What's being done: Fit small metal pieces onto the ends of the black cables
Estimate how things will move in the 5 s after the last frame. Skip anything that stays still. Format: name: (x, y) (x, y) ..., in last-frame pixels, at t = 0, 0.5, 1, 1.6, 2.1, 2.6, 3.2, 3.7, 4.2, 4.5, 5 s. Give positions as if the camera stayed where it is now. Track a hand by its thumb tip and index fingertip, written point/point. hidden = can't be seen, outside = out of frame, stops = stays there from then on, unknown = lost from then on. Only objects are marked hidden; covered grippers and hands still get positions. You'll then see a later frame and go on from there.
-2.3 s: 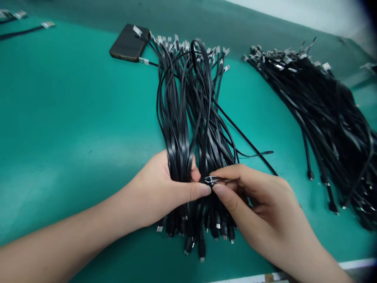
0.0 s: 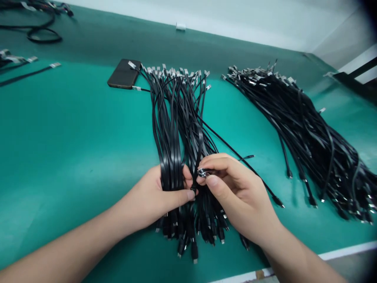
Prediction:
small metal clippers: (204, 173) (217, 168) (202, 185) (201, 187) (200, 189) (200, 184) (199, 184) (198, 185) (199, 183) (216, 178) (188, 209)
left hand: (199, 195)/(190, 184) (199, 194)/(190, 181) (200, 199)/(185, 179) (199, 195)/(185, 179) (199, 196)/(185, 180) (199, 196)/(182, 175) (199, 192)/(181, 174) (203, 195)/(181, 175) (205, 194)/(181, 174) (201, 194)/(182, 174) (186, 178)/(190, 168)
right hand: (205, 174)/(200, 175) (217, 168)/(209, 168) (204, 186)/(201, 193) (201, 189)/(201, 199) (202, 189)/(202, 202) (202, 186)/(198, 191) (198, 185)/(201, 199) (197, 184)/(199, 200) (200, 181)/(203, 200) (215, 174)/(207, 180) (194, 208)/(188, 213)

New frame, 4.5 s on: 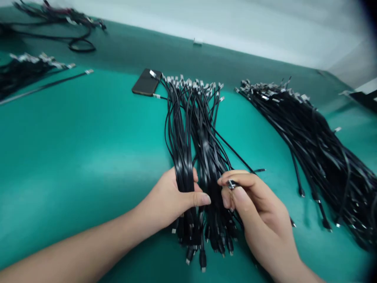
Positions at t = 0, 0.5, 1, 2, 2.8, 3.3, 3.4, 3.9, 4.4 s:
small metal clippers: (233, 185) (202, 211) (207, 203) (217, 171) (222, 168) (226, 178) (223, 180) (216, 184) (216, 185)
left hand: (216, 199)/(196, 177) (203, 182)/(205, 172) (212, 188)/(199, 177) (208, 198)/(201, 191) (213, 189)/(208, 186) (212, 187)/(201, 183) (211, 187)/(201, 183) (210, 189)/(202, 184) (210, 192)/(203, 187)
right hand: (232, 181)/(223, 186) (208, 211)/(201, 216) (210, 201)/(205, 210) (214, 169)/(208, 167) (222, 166)/(212, 165) (227, 178)/(220, 179) (223, 182)/(218, 183) (213, 187)/(208, 182) (219, 190)/(212, 193)

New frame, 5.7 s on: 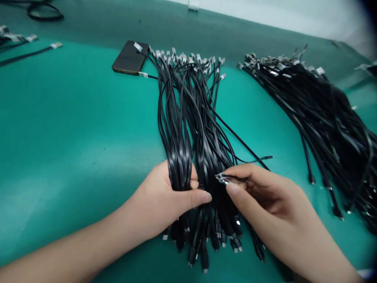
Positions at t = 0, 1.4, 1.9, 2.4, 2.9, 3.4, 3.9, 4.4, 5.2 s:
small metal clippers: (224, 179) (214, 189) (236, 169) (212, 187) (216, 177) (229, 162) (216, 181) (216, 183) (226, 172)
left hand: (211, 194)/(191, 184) (210, 194)/(193, 185) (213, 196)/(193, 188) (204, 183)/(204, 175) (212, 187)/(202, 177) (210, 193)/(204, 182) (209, 187)/(201, 179) (208, 188)/(200, 182) (212, 195)/(211, 193)
right hand: (225, 181)/(218, 180) (215, 190)/(214, 205) (237, 172)/(229, 168) (217, 191)/(205, 190) (219, 178)/(208, 175) (232, 168)/(223, 156) (217, 184)/(216, 193) (218, 185)/(214, 195) (228, 172)/(221, 170)

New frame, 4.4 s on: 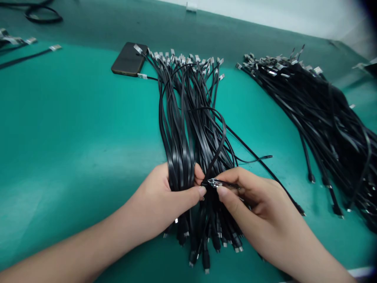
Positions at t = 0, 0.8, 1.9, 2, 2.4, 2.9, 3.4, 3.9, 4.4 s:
small metal clippers: (216, 183) (226, 172) (215, 186) (215, 186) (252, 168) (206, 210) (216, 167) (226, 169) (220, 175)
left hand: (209, 188)/(201, 182) (212, 195)/(212, 193) (211, 191)/(193, 187) (211, 192)/(193, 188) (211, 185)/(201, 186) (211, 181)/(203, 174) (214, 195)/(205, 178) (207, 185)/(199, 184) (207, 184)/(200, 183)
right hand: (218, 185)/(214, 195) (228, 172)/(221, 170) (217, 188)/(209, 193) (218, 188)/(212, 196) (250, 172)/(241, 169) (214, 210)/(205, 218) (221, 168)/(214, 169) (228, 169)/(219, 180) (222, 175)/(216, 179)

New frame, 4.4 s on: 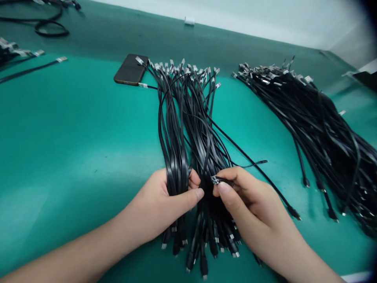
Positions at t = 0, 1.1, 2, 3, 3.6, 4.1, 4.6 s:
bundle of flat black cables: (176, 153) (170, 147) (163, 144) (180, 154) (180, 159) stops
small metal clippers: (217, 181) (208, 185) (218, 165) (206, 162) (200, 184) (212, 171) (212, 170)
left hand: (205, 190)/(198, 189) (195, 173)/(194, 178) (191, 173)/(185, 169) (211, 201)/(199, 201) (212, 198)/(201, 207) (209, 202)/(206, 198) (206, 202)/(204, 200)
right hand: (218, 180)/(213, 185) (208, 182)/(195, 182) (221, 160)/(208, 169) (210, 159)/(197, 163) (203, 183)/(198, 187) (215, 171)/(210, 178) (215, 171)/(208, 173)

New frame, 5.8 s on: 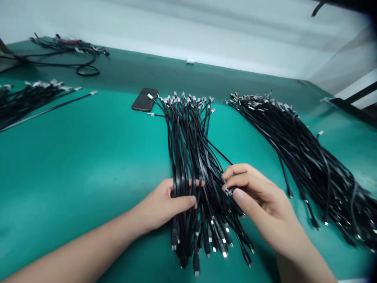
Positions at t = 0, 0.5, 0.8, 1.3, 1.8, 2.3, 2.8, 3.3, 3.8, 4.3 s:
bundle of flat black cables: (183, 168) (177, 167) (173, 166) (173, 166) (180, 167) (179, 168) (180, 168) (180, 168) (177, 164) (177, 163)
small metal clippers: (230, 192) (211, 213) (206, 209) (210, 208) (210, 188) (222, 184) (210, 189) (214, 183) (206, 192) (204, 193)
single flat black cable: hidden hidden hidden hidden (213, 151) (210, 150) (210, 147) (225, 151) (214, 136) (216, 138)
left hand: (199, 200)/(205, 186) (203, 199)/(200, 185) (200, 189)/(193, 180) (196, 185)/(193, 191) (203, 204)/(193, 194) (202, 203)/(190, 193) (203, 198)/(196, 195) (206, 203)/(195, 195) (203, 196)/(191, 191) (203, 196)/(192, 193)
right hand: (230, 189)/(224, 195) (212, 205)/(204, 211) (207, 201)/(205, 213) (208, 201)/(195, 206) (213, 183)/(201, 177) (226, 180)/(216, 178) (212, 187)/(203, 188) (214, 182)/(208, 183) (206, 194)/(203, 195) (204, 195)/(200, 200)

